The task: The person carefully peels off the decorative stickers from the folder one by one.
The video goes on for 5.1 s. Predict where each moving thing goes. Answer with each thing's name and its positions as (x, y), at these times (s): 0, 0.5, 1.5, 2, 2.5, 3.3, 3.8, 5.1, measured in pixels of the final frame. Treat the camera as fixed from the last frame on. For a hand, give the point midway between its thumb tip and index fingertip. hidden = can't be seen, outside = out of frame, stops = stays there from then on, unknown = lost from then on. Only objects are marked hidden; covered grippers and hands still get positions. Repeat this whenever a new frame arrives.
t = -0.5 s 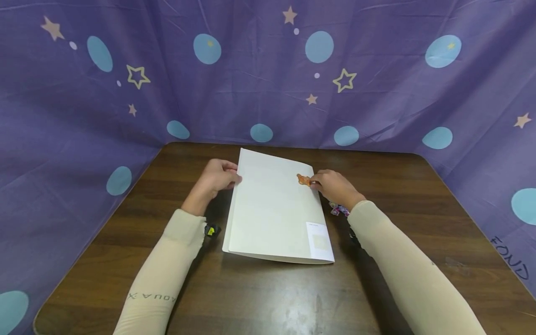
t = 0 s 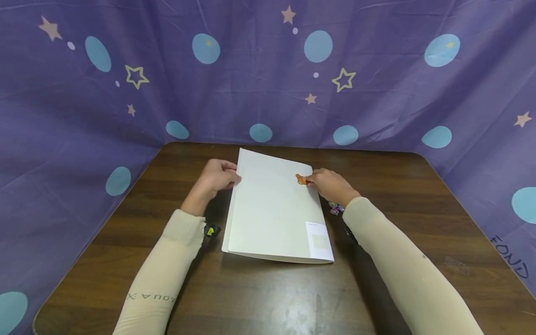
orange bear sticker: (302, 180) (301, 179) (303, 177) (306, 177) (318, 179) (333, 179) stops
right hand: (302, 185) (301, 184) (302, 180) (306, 179) (317, 182) (332, 184) (335, 188) (313, 191)

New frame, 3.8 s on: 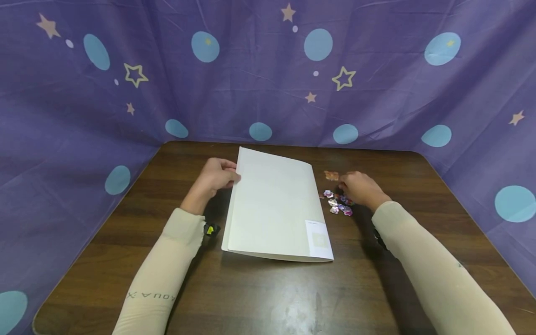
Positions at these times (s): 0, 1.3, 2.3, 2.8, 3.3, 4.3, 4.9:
left hand: (232, 173) (232, 174) (233, 177) (233, 181) (234, 190) (233, 196) (233, 195)
right hand: (335, 187) (312, 190) (303, 200) (302, 202) stops

